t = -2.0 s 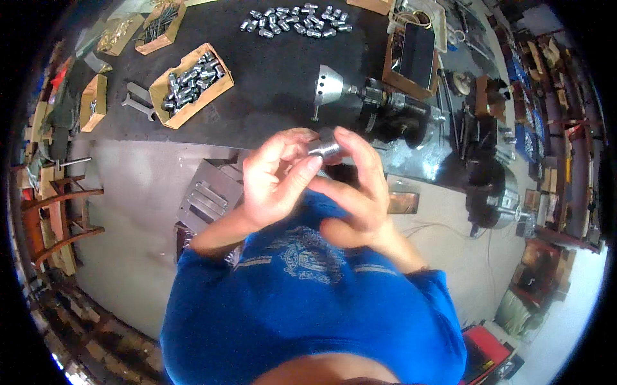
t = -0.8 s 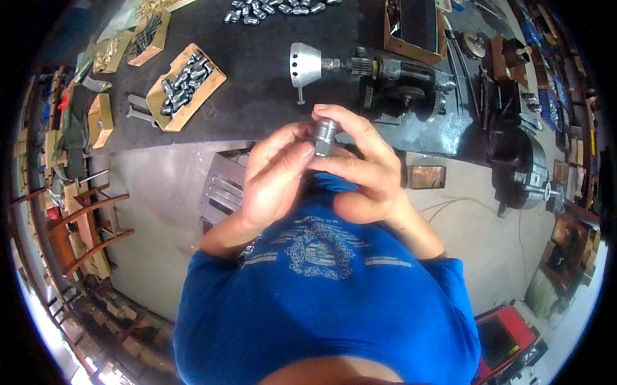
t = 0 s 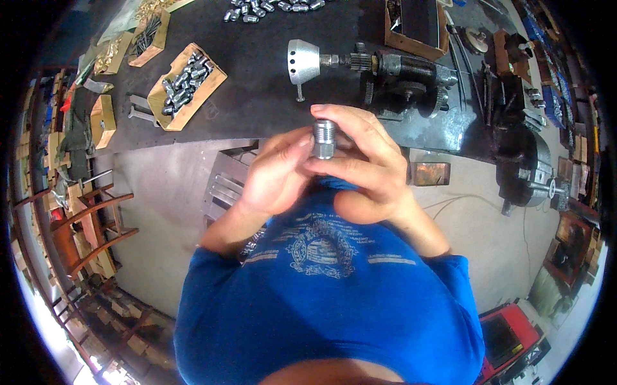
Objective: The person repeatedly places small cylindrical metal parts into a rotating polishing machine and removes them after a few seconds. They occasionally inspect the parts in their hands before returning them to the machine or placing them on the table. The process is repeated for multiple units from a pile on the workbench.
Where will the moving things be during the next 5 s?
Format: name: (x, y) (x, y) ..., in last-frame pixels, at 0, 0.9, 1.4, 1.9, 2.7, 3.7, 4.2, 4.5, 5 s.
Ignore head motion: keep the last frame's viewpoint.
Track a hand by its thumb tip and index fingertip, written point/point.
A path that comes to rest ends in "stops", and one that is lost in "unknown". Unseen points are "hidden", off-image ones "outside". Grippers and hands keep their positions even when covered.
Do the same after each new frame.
left hand: (302, 136)/(335, 129) (302, 142)/(333, 132) (319, 149)/(331, 114) (318, 156)/(324, 112) (320, 170)/(328, 120) (314, 159)/(340, 121) (293, 147)/(344, 127) (283, 141)/(341, 125) (291, 141)/(341, 124)
right hand: (344, 188)/(321, 158) (346, 191)/(322, 162) (361, 191)/(346, 145) (355, 193)/(334, 145) (369, 218)/(340, 162) (374, 219)/(352, 151) (377, 219)/(354, 152) (372, 216)/(355, 154) (355, 183)/(334, 145)

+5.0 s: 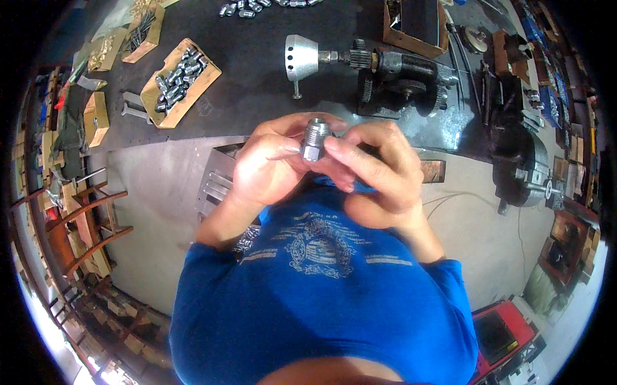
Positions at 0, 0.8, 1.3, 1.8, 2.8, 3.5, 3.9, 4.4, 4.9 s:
threaded steel fitting: (314, 140) (305, 133) (314, 128) (314, 137) (318, 145) (219, 79) hidden hidden hidden
left hand: (287, 140)/(339, 123) (279, 122)/(333, 120) (312, 154)/(319, 113) (319, 152)/(311, 114) (323, 155)/(323, 118) (225, 92)/(218, 74) (182, 58)/(179, 45) (257, 12)/(247, 11) (264, 31)/(265, 26)
right hand: (353, 183)/(333, 145) (356, 171)/(329, 140) (348, 168)/(314, 139) (358, 170)/(331, 140) (352, 175)/(328, 132) (373, 174)/(349, 139) (381, 169)/(360, 140) (396, 175)/(379, 145) (430, 169)/(419, 137)

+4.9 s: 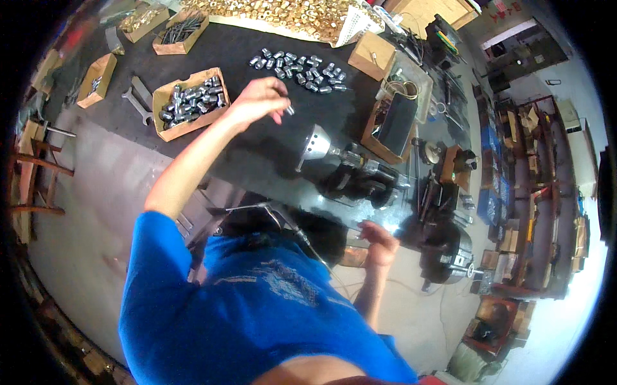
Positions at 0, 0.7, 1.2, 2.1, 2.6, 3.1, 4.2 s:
threaded steel fitting: (288, 110) (301, 136) (306, 140) (303, 140) (304, 140) hidden hidden
left hand: (286, 102)/(285, 96) (299, 136)/(304, 132) (305, 135)/(300, 143) (304, 132)/(306, 140) (306, 131)/(305, 139) (302, 128)/(291, 149) (305, 123)/(296, 149)
right hand: (370, 248)/(367, 223) (407, 199)/(402, 189) (414, 207)/(407, 199) (421, 213)/(415, 205) (421, 211)/(413, 204) (443, 203)/(436, 194) (447, 194)/(440, 186)

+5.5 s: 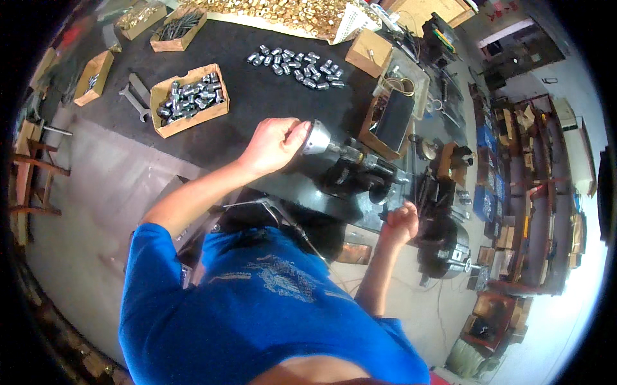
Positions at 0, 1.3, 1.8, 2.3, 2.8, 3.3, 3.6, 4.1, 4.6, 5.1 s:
threaded steel fitting: hidden (277, 113) (233, 112) (240, 120) (238, 119) hidden hidden hidden hidden hidden
threaded steel fitting: (258, 60) (258, 60) (258, 60) (258, 60) (258, 60) (258, 60) (258, 60) (273, 87) (296, 134) (298, 133)
left hand: (308, 125)/(294, 140) (265, 108)/(277, 121) (244, 125)/(235, 110) (256, 133)/(243, 104) (251, 127)/(235, 102) (213, 74)/(211, 64) (253, 59)/(259, 54) (257, 71)/(259, 64) (289, 125)/(297, 126) (299, 136)/(307, 127)
right hand: (412, 209)/(407, 205) (409, 198)/(401, 194) (406, 194)/(401, 190) (409, 194)/(402, 189) (407, 193)/(402, 189) (405, 195)/(401, 190) (408, 195)/(400, 191) (405, 196)/(398, 192) (406, 196)/(399, 191) (412, 206)/(405, 201)

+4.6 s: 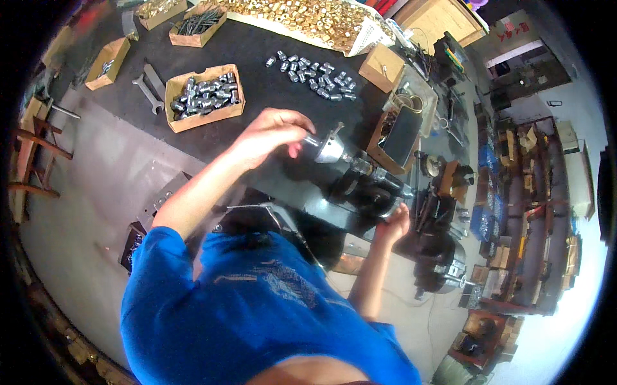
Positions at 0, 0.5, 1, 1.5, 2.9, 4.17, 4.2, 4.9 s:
threaded steel fitting: (312, 141) (315, 140) (317, 145) hidden hidden (238, 190) (235, 190) (259, 208)
long-nozzle air blow gun: (276, 214) (276, 214) (276, 214) (276, 214) (276, 214) (268, 220) (270, 223) (328, 265)
left hand: (304, 132)/(311, 133) (313, 143)/(321, 135) (317, 136)/(318, 139) (320, 133)/(308, 145) (325, 134)/(314, 150) (230, 187)/(245, 177) (226, 189)/(242, 177) (261, 224)/(261, 197)
right hand: (408, 209)/(401, 204) (413, 219)/(406, 214) (443, 209)/(438, 201) (439, 216)/(432, 209) (415, 174)/(410, 169) (284, 238)/(282, 222) (288, 245)/(284, 228) (329, 283)/(326, 278)

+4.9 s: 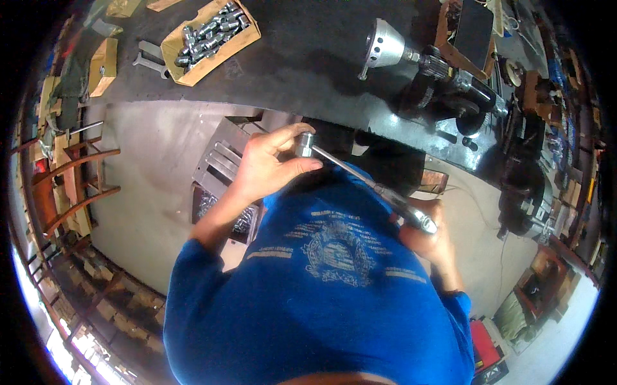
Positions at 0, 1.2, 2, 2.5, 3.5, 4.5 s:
threaded steel fitting: (305, 144) (300, 123) (318, 51) (309, 54) stops
long-nozzle air blow gun: (403, 207) (412, 190) (396, 181) (188, 136) (195, 157) (195, 137)
hand-cranked machine's conical chuck: (386, 44) (386, 44) (386, 44) (386, 44) (424, 58) (432, 60)
left hand: (314, 162)/(307, 128) (309, 142)/(303, 113) (322, 67)/(315, 47) (287, 120)/(281, 86) (281, 154)/(271, 137) (283, 145)/(271, 130)
right hand: (405, 226)/(402, 219) (406, 209)/(406, 204) (399, 199)/(389, 180) (297, 180)/(278, 102) (498, 132)/(489, 115) (501, 105)/(490, 91)

